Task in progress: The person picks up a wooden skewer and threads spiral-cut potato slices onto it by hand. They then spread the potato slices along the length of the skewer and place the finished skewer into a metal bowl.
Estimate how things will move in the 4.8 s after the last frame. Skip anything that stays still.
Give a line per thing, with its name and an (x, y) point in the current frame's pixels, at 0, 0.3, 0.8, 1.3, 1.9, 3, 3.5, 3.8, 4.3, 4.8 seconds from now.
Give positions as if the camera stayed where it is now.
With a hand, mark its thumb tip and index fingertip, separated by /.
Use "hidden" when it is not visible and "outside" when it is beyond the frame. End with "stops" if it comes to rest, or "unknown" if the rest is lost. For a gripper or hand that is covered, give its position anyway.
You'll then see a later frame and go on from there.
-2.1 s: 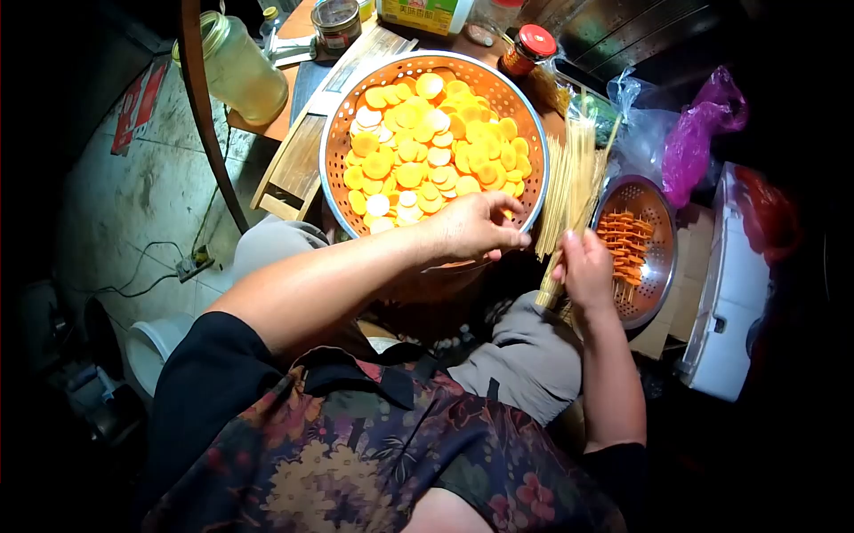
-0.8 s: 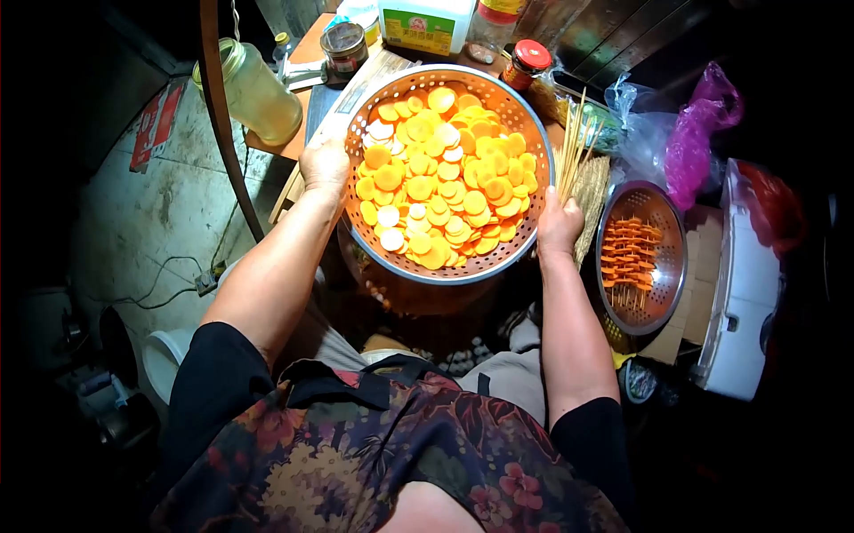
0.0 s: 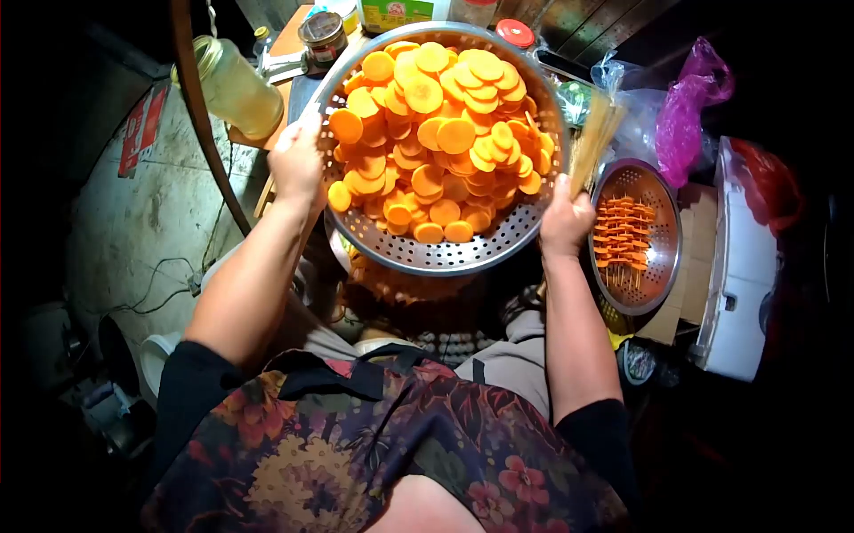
large round metal colander of orange slices: (439, 149) (428, 161) stops
small bunch of wooden skewers: (587, 157) (552, 149) (558, 154) (569, 155) (533, 160) (517, 172) (472, 220) stops
left hand: (314, 120)/(324, 121) (318, 127)/(326, 123) (334, 119)/(328, 111) (501, 142)/(494, 108) (426, 200)/(440, 175) (460, 214)/(473, 197) (431, 183)/(424, 177) (416, 135)/(411, 128) (407, 143)/(397, 139) (409, 124)/(405, 121)
right hand: (563, 177)/(552, 188) (538, 174)/(536, 181) (555, 172)/(556, 177) (552, 181)/(546, 182) (543, 200)/(537, 199) (526, 207)/(531, 209) (494, 236)/(500, 240) (498, 232)/(503, 235) (505, 224)/(511, 228) (479, 221)/(483, 222)

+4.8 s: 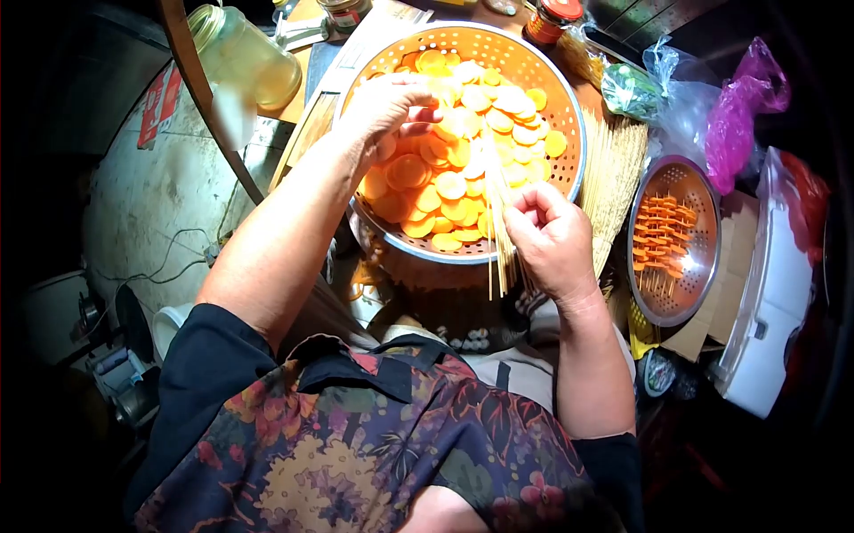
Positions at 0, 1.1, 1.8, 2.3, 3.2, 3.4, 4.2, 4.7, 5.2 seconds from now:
single wooden skewer: (491, 167) (497, 148) (506, 137) (486, 168) (495, 161) (503, 157) (517, 145) (492, 162) (480, 168)
round orange slice: (442, 96) (498, 137) (518, 160) (504, 196) (508, 183) (510, 179) (526, 170) (507, 195) (501, 203)
round orange slice: hidden hidden hidden (439, 83) (498, 149) (504, 158) (519, 150) (497, 174) (488, 183)
left hand: (437, 94)/(432, 91) (490, 139)/(489, 134) (445, 183)/(450, 175) (431, 80)/(423, 74) (491, 155)/(491, 146) (494, 163)/(495, 155) (451, 140)/(446, 133) (444, 86)/(438, 84) (421, 71)/(414, 65)
right hand: (514, 215)/(518, 216) (511, 182)/(507, 185) (527, 180)/(518, 175) (510, 218)/(503, 212) (518, 201)/(513, 195) (518, 196)/(514, 191) (537, 188)/(527, 181) (518, 214)/(511, 210) (512, 219)/(505, 217)

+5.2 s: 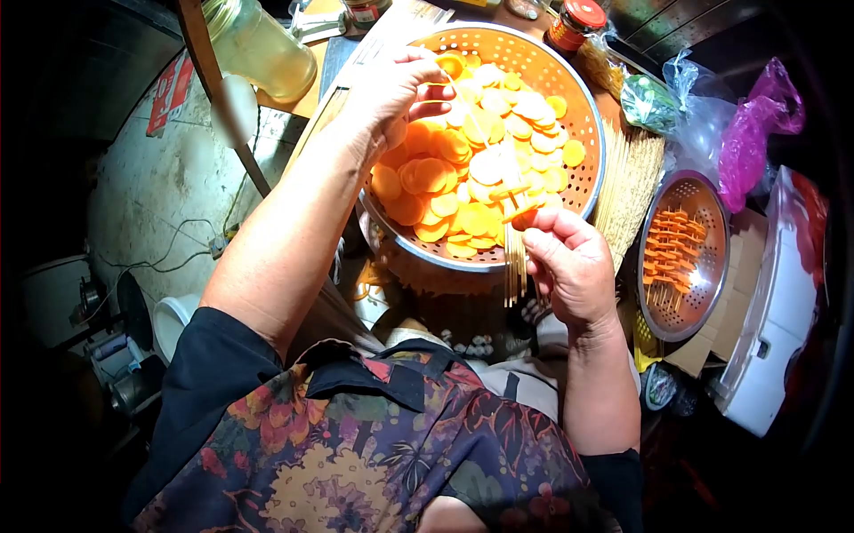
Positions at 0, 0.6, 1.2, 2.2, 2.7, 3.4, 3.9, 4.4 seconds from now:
single wooden skewer: (502, 176) (525, 163) (552, 149) (539, 160) (519, 177) (499, 187) (508, 170) (522, 160)
round orange slice: (522, 213) (533, 192) (559, 176) (547, 187) (532, 204) (518, 217) (518, 199) (530, 186)
round orange slice: (510, 192) (527, 171) (553, 154) (540, 166) (521, 184) (505, 196) (511, 179) (523, 165)
round orange slice: (450, 65) (524, 149) (549, 134) (535, 147) (514, 163) (494, 178) (504, 159) (517, 147)
round orange slice: hidden hidden hidden hidden hidden (442, 79) (496, 126) (510, 127)
left hand: (445, 72)/(437, 65) (518, 148)/(515, 143) (437, 83)/(436, 79) (463, 155)/(461, 135) (449, 107)/(443, 109) (440, 85)/(435, 81) (490, 127)/(487, 119) (485, 112)/(484, 111)
right hand: (532, 231)/(524, 228) (540, 209)/(534, 201) (568, 200)/(557, 186) (559, 209)/(548, 198) (543, 224)/(533, 216) (527, 235)/(520, 234) (525, 218)/(517, 211) (538, 205)/(531, 196)

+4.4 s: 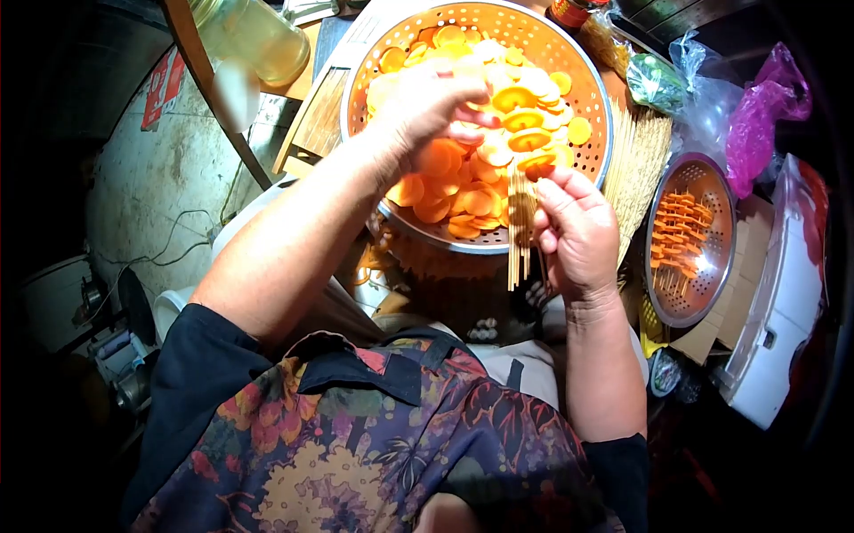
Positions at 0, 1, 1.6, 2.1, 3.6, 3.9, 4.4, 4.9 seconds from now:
single wooden skewer: (527, 135) (508, 156) (492, 167) (506, 154) (535, 147) (533, 148) (501, 163) (500, 166)
round orange slice: (536, 163) (523, 183) (511, 199) (519, 181) (547, 179) (545, 180) (523, 199) (521, 201)
round orange slice: (528, 140) (511, 162) (495, 172) (507, 156) (544, 170) (542, 171) (518, 189) (515, 191)
round orange slice: (522, 121) (501, 141) (485, 153) (498, 134) (536, 150) (534, 151) (505, 169) (503, 173)
round orange slice: (514, 100) (489, 118) (470, 130) (491, 113) (529, 129) (527, 130) (495, 151) (494, 153)
round orange slice: hidden (439, 104) (419, 45) (487, 93) (518, 106) (516, 107) (480, 129) (480, 130)
round orange slice: hidden hidden hidden hidden (511, 88) (509, 91) (470, 112) (471, 111)
left hand: (486, 85)/(485, 85) (439, 95)/(424, 91) (417, 49)/(412, 43) (478, 93)/(472, 86) (467, 188)/(460, 176) (456, 155)/(453, 144) (429, 50)/(425, 52) (435, 55)/(432, 52)
right hand: (545, 183)/(537, 174) (538, 207)/(527, 197) (522, 219)/(512, 210) (522, 199)/(512, 190) (557, 196)/(544, 184) (556, 199)/(541, 187) (532, 218)/(520, 207) (526, 218)/(518, 209)

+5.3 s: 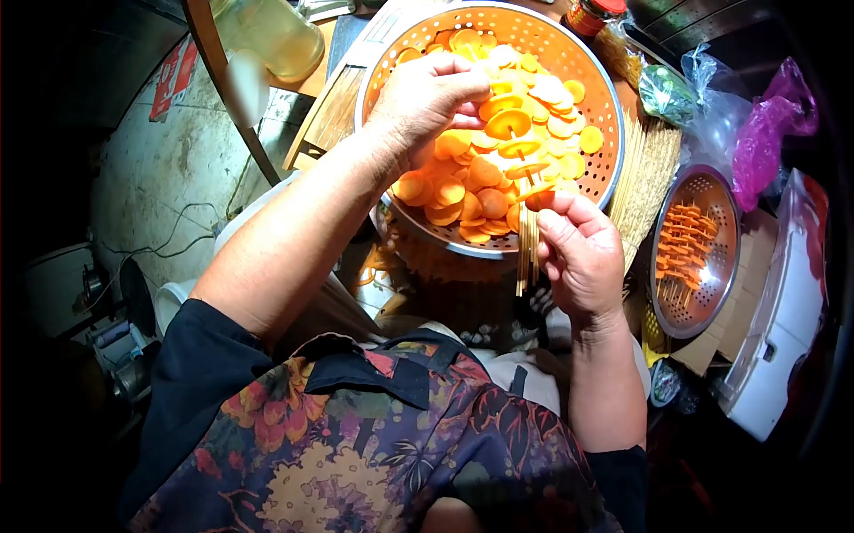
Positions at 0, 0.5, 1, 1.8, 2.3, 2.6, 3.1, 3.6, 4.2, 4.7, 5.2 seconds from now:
single wooden skewer: (523, 164) (548, 154) (540, 156) (532, 161) (535, 170) (520, 170) (520, 173) (526, 166) (532, 159) (530, 163) (527, 165)
round orange slice: (539, 199) (561, 190) (554, 193) (547, 197) (551, 207) (539, 209) (539, 212) (540, 202) stops
round orange slice: (535, 191) (557, 181) (550, 183) (543, 187) (547, 198) (535, 200) (535, 203) (536, 194) stops
round orange slice: (526, 169) (550, 158) (542, 162) (535, 167) (538, 174) (525, 178) (523, 181) (528, 172) stops
round orange slice: (519, 148) (544, 135) (534, 139) (527, 144) (529, 153) (517, 156) (516, 161) (521, 150) (527, 142) (525, 144) (521, 147)
round orange slice: (508, 124) (532, 113) (523, 117) (515, 120) (517, 127) (504, 132) (503, 136) (510, 125) (515, 120) (513, 121) (508, 124)
round orange slice: (502, 107) (525, 93) (517, 98) (507, 103) (509, 109) (495, 113) (494, 117) (503, 105) (507, 100) (505, 103) (500, 106)
round orange slice: (495, 88) (518, 79) (509, 83) (498, 87) (502, 94) (486, 96) (485, 100) (497, 90) (499, 85) (497, 88) (492, 91)
round orange slice: hidden hidden hidden hidden (462, 70) (452, 42) (461, 47) (491, 75) (494, 72) (492, 76) (486, 79)
left hand: (492, 80)/(488, 80) (444, 95)/(436, 92) (432, 154)/(429, 137) (451, 102)/(440, 84) (468, 68)/(457, 70) (453, 47)/(442, 41) (458, 53)/(454, 47) (486, 71)/(482, 70) (428, 148)/(425, 132) (452, 98)/(432, 97) (428, 140)/(423, 130)
right hand: (545, 213)/(537, 203) (569, 205)/(555, 192) (562, 207)/(551, 196) (556, 210)/(545, 200) (561, 224)/(546, 210) (549, 226)/(538, 212) (545, 229)/(537, 215) (545, 217)/(534, 207) (556, 213)/(541, 200) (556, 210)/(539, 197) (552, 216)/(537, 202)

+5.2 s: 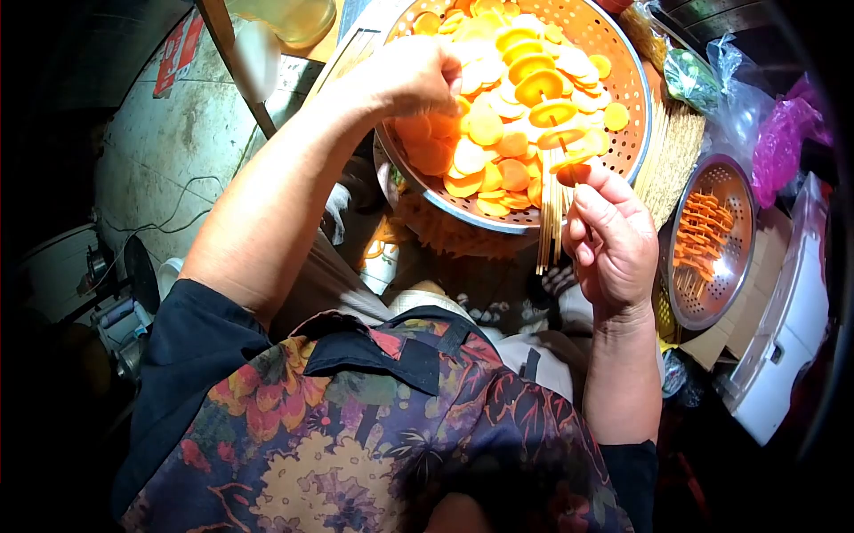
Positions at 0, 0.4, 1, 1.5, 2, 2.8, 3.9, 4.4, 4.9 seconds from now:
single wooden skewer: (559, 133) (531, 138) (530, 139) (539, 134) (543, 138) (527, 144) (611, 127) (620, 115) (599, 113)
round orange slice: (574, 173) (554, 183) (550, 183) (555, 175) (558, 178) (548, 187) (621, 158) (625, 144) (602, 142)
round orange slice: (570, 161) (547, 173) (544, 174) (551, 165) (554, 169) (542, 178) (618, 150) (622, 129) (600, 127)
round orange slice: (562, 137) (536, 148) (534, 148) (542, 142) (545, 146) (532, 152) (613, 135) (619, 113) (598, 110)
round orange slice: (552, 113) (526, 127) (525, 127) (533, 117) (537, 121) (521, 131) (609, 116) (613, 98) (593, 96)
round orange slice: (539, 88) (511, 100) (512, 101) (520, 93) (523, 97) (505, 105) (602, 97) (609, 84) (590, 85)
round orange slice: (531, 68) (501, 80) (502, 81) (512, 74) (515, 78) (496, 86) (599, 79) (605, 70) (587, 73)
round orange slice: (523, 52) (491, 63) (495, 64) (503, 58) (508, 62) (486, 68) (594, 65) (601, 61) (583, 63)
round orange slice: (516, 39) (483, 49) (487, 49) (497, 43) (501, 48) (478, 53) (591, 53) (598, 51) (581, 55)
round orange slice: hidden (460, 14) (478, 25) (490, 32) (492, 36) (469, 41) (587, 43) (596, 44) (579, 48)
round orange slice: hidden hidden hidden hidden hidden (454, 17) (583, 34) (593, 39) hidden
left hand: (448, 104)/(443, 94) (459, 20)/(452, 11) (470, 23)/(465, 19) (478, 22)/(475, 23) (437, 119)/(438, 108) (454, 23)/(448, 13) (577, 214)/(606, 204) outside/(641, 532) (623, 517)/(610, 524)
right hand: (584, 189)/(568, 174) (563, 200)/(550, 190) (558, 198)/(546, 188) (562, 191)/(553, 179) (568, 194)/(557, 180) (556, 206)/(543, 190) (623, 175)/(620, 171) (632, 164)/(632, 159) (611, 157)/(613, 153)

